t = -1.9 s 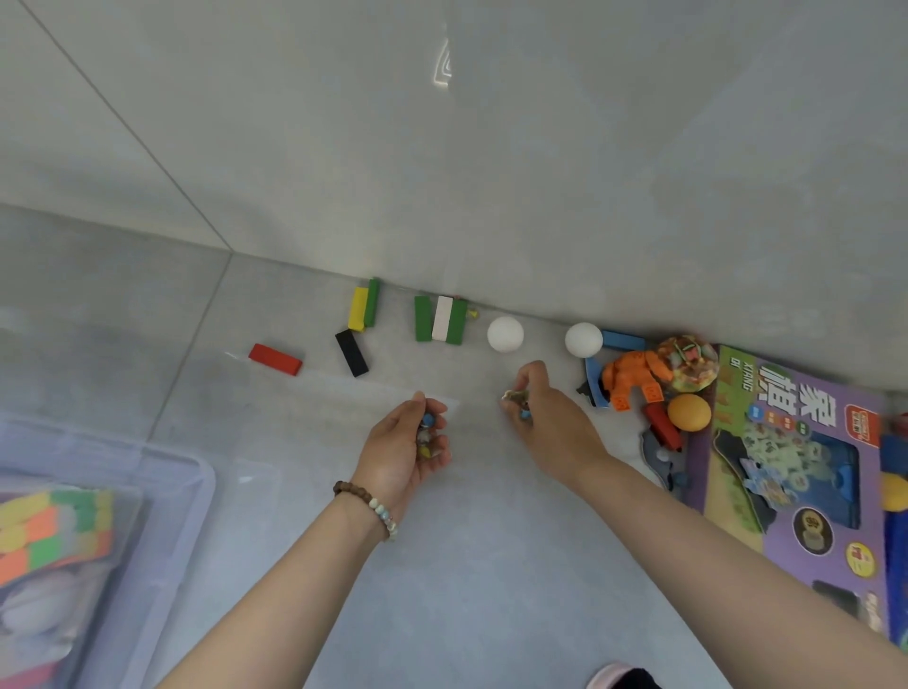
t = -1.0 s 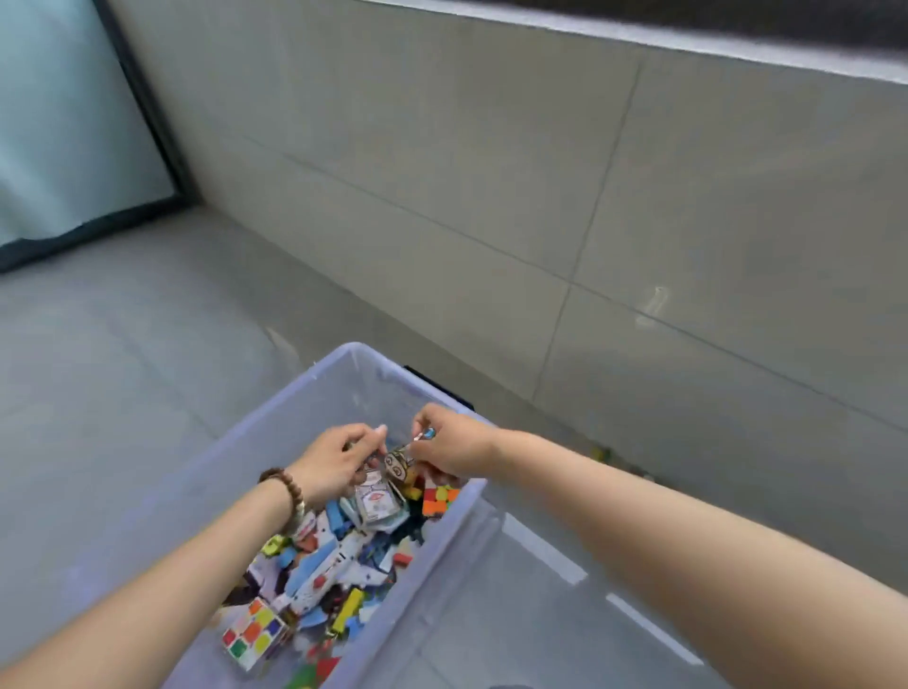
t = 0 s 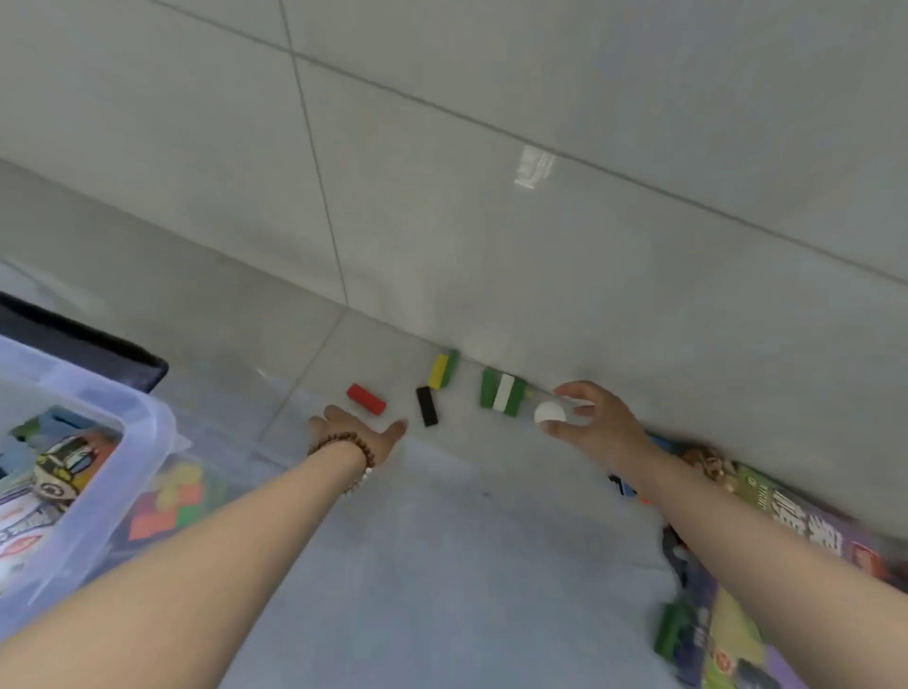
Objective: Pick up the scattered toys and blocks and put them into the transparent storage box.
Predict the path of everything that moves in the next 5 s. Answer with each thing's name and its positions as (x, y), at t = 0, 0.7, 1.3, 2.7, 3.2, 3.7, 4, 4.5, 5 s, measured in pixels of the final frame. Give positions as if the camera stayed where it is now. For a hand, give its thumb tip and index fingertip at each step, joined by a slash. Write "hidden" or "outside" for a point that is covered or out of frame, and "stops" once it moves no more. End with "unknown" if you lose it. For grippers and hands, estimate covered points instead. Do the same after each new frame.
red block: (366, 399) (419, 386) (383, 406) (408, 416) (431, 422) (464, 414) (454, 416) (426, 406) outside
black block: (427, 406) (428, 396) (380, 422) (403, 427) (434, 445) hidden hidden hidden hidden
yellow and green block pair: (444, 369) (444, 369) (446, 373) (426, 439) (453, 440) (484, 445) (473, 444) (440, 448) outside
green and white blocks: (502, 392) (502, 392) (502, 392) (494, 428) (484, 414) (470, 446) (460, 445) (422, 439) outside
white ping-pong ball: (549, 415) (549, 415) (549, 415) (549, 415) (549, 415) (549, 415) (550, 413) (554, 417) outside
left hand: (404, 417)/(327, 406) (434, 397)/(413, 389) (367, 370)/(405, 380) (432, 413)/(436, 411) (433, 391)/(467, 414) (490, 410)/(491, 414) (478, 411)/(480, 415) (465, 423)/(460, 415) outside
right hand: (540, 423)/(551, 393) (501, 400)/(515, 378) (453, 385)/(456, 368) (476, 444)/(499, 410) (471, 429)/(504, 389) (543, 417)/(564, 383) (539, 417)/(552, 397) (511, 421)/(522, 410) outside

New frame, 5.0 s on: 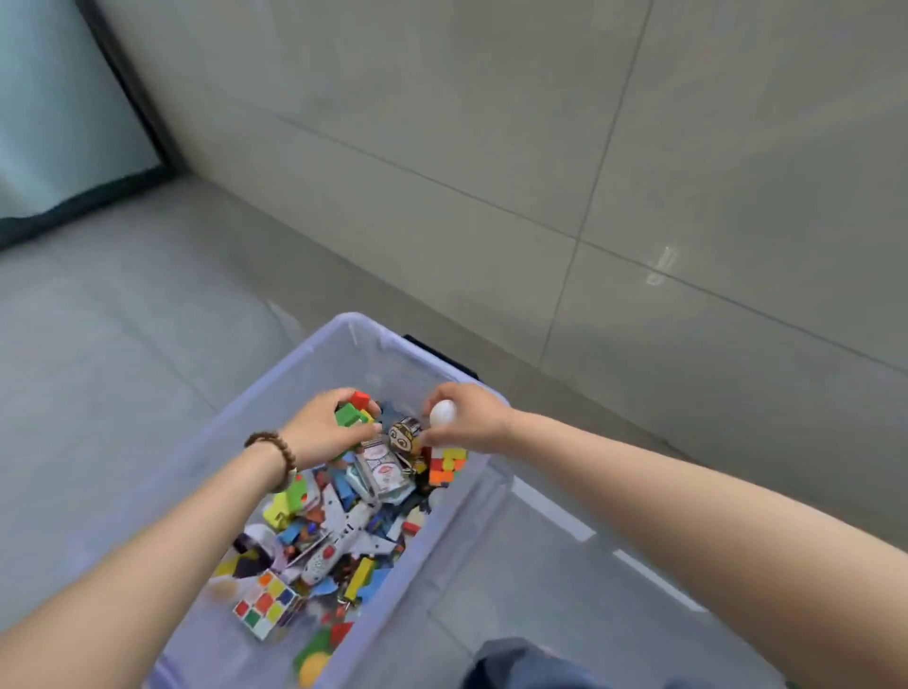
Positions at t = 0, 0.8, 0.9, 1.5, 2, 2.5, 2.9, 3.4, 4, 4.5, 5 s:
white ping-pong ball: (765, 505) (765, 505) (765, 505) (765, 505) (764, 531) (765, 489) (571, 461) (278, 516) hidden hidden hidden
orange tiger figure: (814, 541) (814, 541) (814, 541) (795, 547) (781, 545) (767, 512) (574, 434) (443, 448) stops
orange ping-pong ball: (840, 587) (840, 587) (840, 587) (819, 579) (803, 573) (802, 537) (640, 524) (330, 540) hidden hidden hidden
transparent storage box: (305, 511) (305, 511) (305, 511) (305, 511) (305, 511) (305, 511) (305, 511) (305, 511) (338, 496) (474, 443) (466, 449)
left hand: (387, 424)/(382, 410) (705, 474)/(673, 428) (731, 499)/(703, 453) (803, 577)/(763, 490) (797, 575)/(789, 523) (796, 540)/(798, 485) (620, 535)/(619, 454) (314, 528)/(271, 444) (439, 575)/(436, 529) (572, 550)/(575, 515) (625, 509)/(618, 500)
right hand: (418, 436)/(422, 415) (817, 526)/(829, 491) (831, 544)/(845, 520) (808, 544)/(850, 539) (790, 538)/(847, 532) (797, 509)/(847, 497) (618, 484)/(668, 444) (348, 473)/(377, 448) (434, 504)/(451, 507) (580, 502)/(589, 497) (697, 499)/(690, 480)

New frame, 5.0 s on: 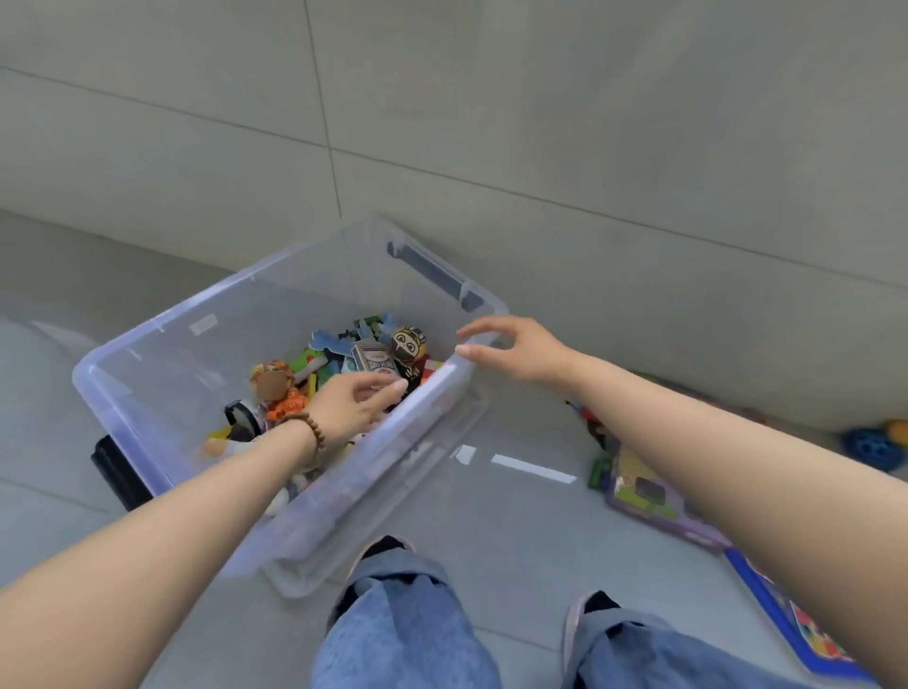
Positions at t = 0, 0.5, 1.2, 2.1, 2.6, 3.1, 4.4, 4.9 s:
green block: (599, 473) (599, 473) (602, 468) (579, 437) (542, 440) (548, 436) hidden hidden
cartoon puzzle piece with dark back: hidden (659, 429) (638, 432) (631, 414) (546, 416) (548, 413) (521, 383) (519, 385)
red block: (589, 416) (589, 416) (589, 416) (589, 416) (596, 415) (551, 413) (515, 429) (508, 432)
blue puzzle piece: (568, 395) (568, 395) (568, 395) (568, 395) (568, 395) (568, 395) (528, 408) (525, 411)
left hand: (406, 382)/(407, 380) (622, 448)/(588, 437) (610, 486)/(605, 454) (576, 428)/(584, 425) (554, 413)/(559, 420) (545, 382)/(566, 408) (530, 382)/(537, 387) (528, 385)/(536, 392)
right hand: (457, 350)/(456, 340) (677, 452)/(677, 445) (632, 435)/(645, 423) (630, 410)/(629, 410) (594, 414)/(598, 400) (557, 400)/(560, 396) (571, 376)/(575, 371) (568, 379)/(573, 365)

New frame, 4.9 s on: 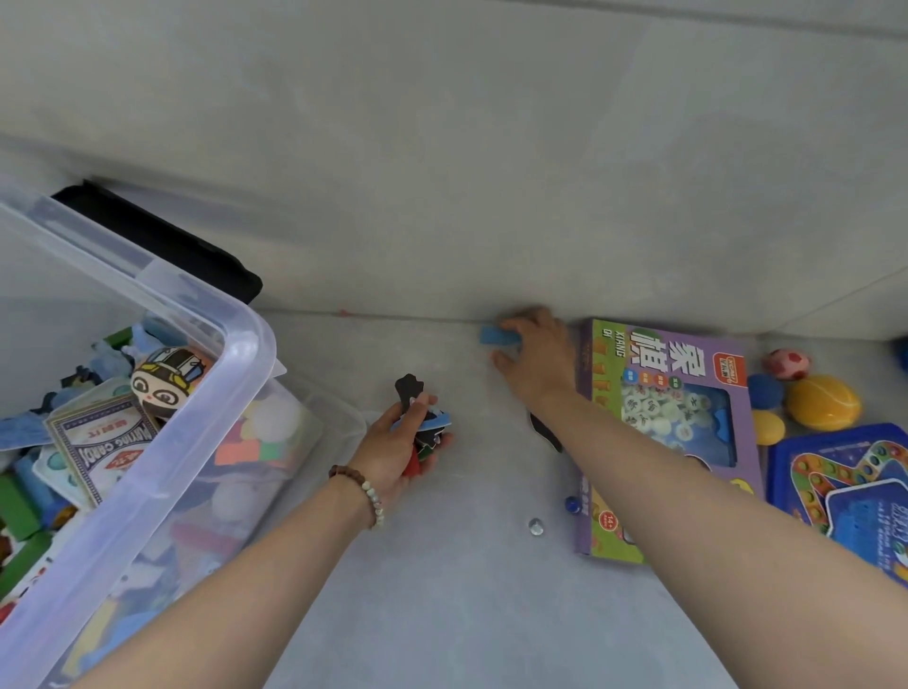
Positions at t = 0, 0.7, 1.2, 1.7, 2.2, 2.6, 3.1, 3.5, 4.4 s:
cartoon puzzle piece with dark back: (410, 393) (429, 388) (435, 392) (433, 394) (453, 356) outside hidden hidden hidden
blue puzzle piece: (436, 422) (410, 410) (414, 409) (410, 411) (420, 365) (72, 341) hidden hidden hidden
light blue block: (499, 335) (448, 419) (475, 423) (473, 425) (504, 402) (119, 471) hidden hidden hidden
black curved puzzle piece: (546, 430) (546, 430) (550, 406) (544, 406) (569, 395) (115, 561) hidden hidden hidden
left hand: (423, 392)/(440, 399) (447, 383)/(459, 401) (458, 395)/(458, 411) (457, 396)/(458, 413) (480, 368)/(476, 391) outside/(86, 463) outside (547, 483)/(514, 391) (585, 511)/(573, 409)
right hand: (496, 351)/(501, 324) (453, 425)/(470, 400) (541, 416)/(540, 360) (537, 407)/(544, 375) (584, 381)/(575, 386) (248, 425)/(278, 421) (312, 395)/(343, 387) (650, 525)/(640, 496) (641, 476)/(640, 468)

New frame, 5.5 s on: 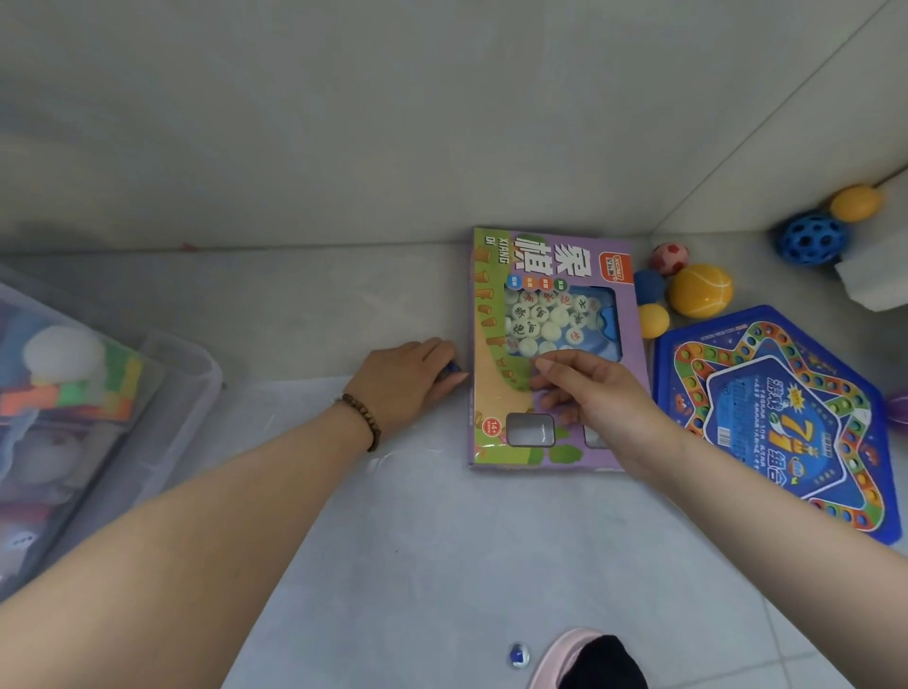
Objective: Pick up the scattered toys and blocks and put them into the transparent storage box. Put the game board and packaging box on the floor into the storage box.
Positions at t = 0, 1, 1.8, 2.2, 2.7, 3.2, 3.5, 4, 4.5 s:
blue marble: (450, 371) (410, 539) hidden hidden hidden hidden hidden hidden hidden
green marble: hidden (441, 460) (461, 489) (497, 519) hidden hidden hidden hidden hidden
purple chess game box: (556, 349) (556, 349) (556, 349) (556, 349) (556, 349) (556, 349) (556, 349) (559, 355) (500, 371)
left hand: (462, 368)/(441, 373) (416, 543)/(426, 542) (333, 466)/(330, 521) (306, 473)/(270, 550) unknown
right hand: (535, 362)/(531, 364) (514, 670)/(511, 641) (445, 503)/(432, 481) (482, 539)/(468, 520) unknown

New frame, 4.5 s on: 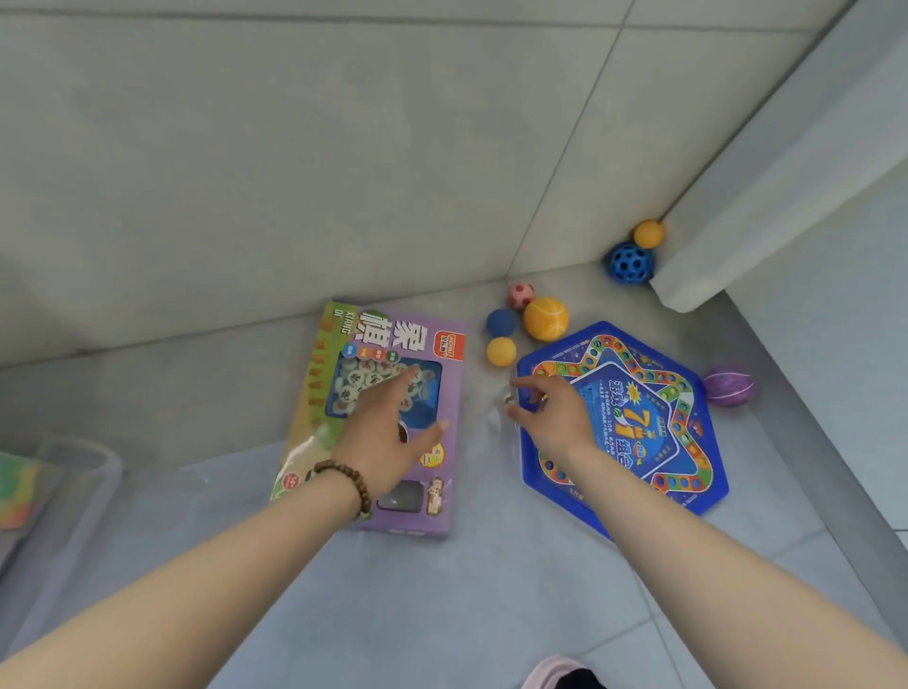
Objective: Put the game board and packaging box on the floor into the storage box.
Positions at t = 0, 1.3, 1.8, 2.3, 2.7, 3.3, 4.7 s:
small yellow ball: (501, 351) (491, 349) (183, 339) outside outside stops
small blue ball: (501, 322) (503, 335) (173, 433) hidden hidden hidden hidden
large yellow ball: (545, 318) (545, 318) (545, 318) (545, 318) (545, 318) (545, 318) (256, 145)
purple ball: (728, 386) (728, 386) hidden hidden hidden hidden (434, 111)
left hand: (445, 415)/(415, 359) (406, 349)/(426, 359) (176, 289)/(243, 280) unknown
right hand: (505, 399)/(510, 381) (479, 352)/(488, 326) outside unknown

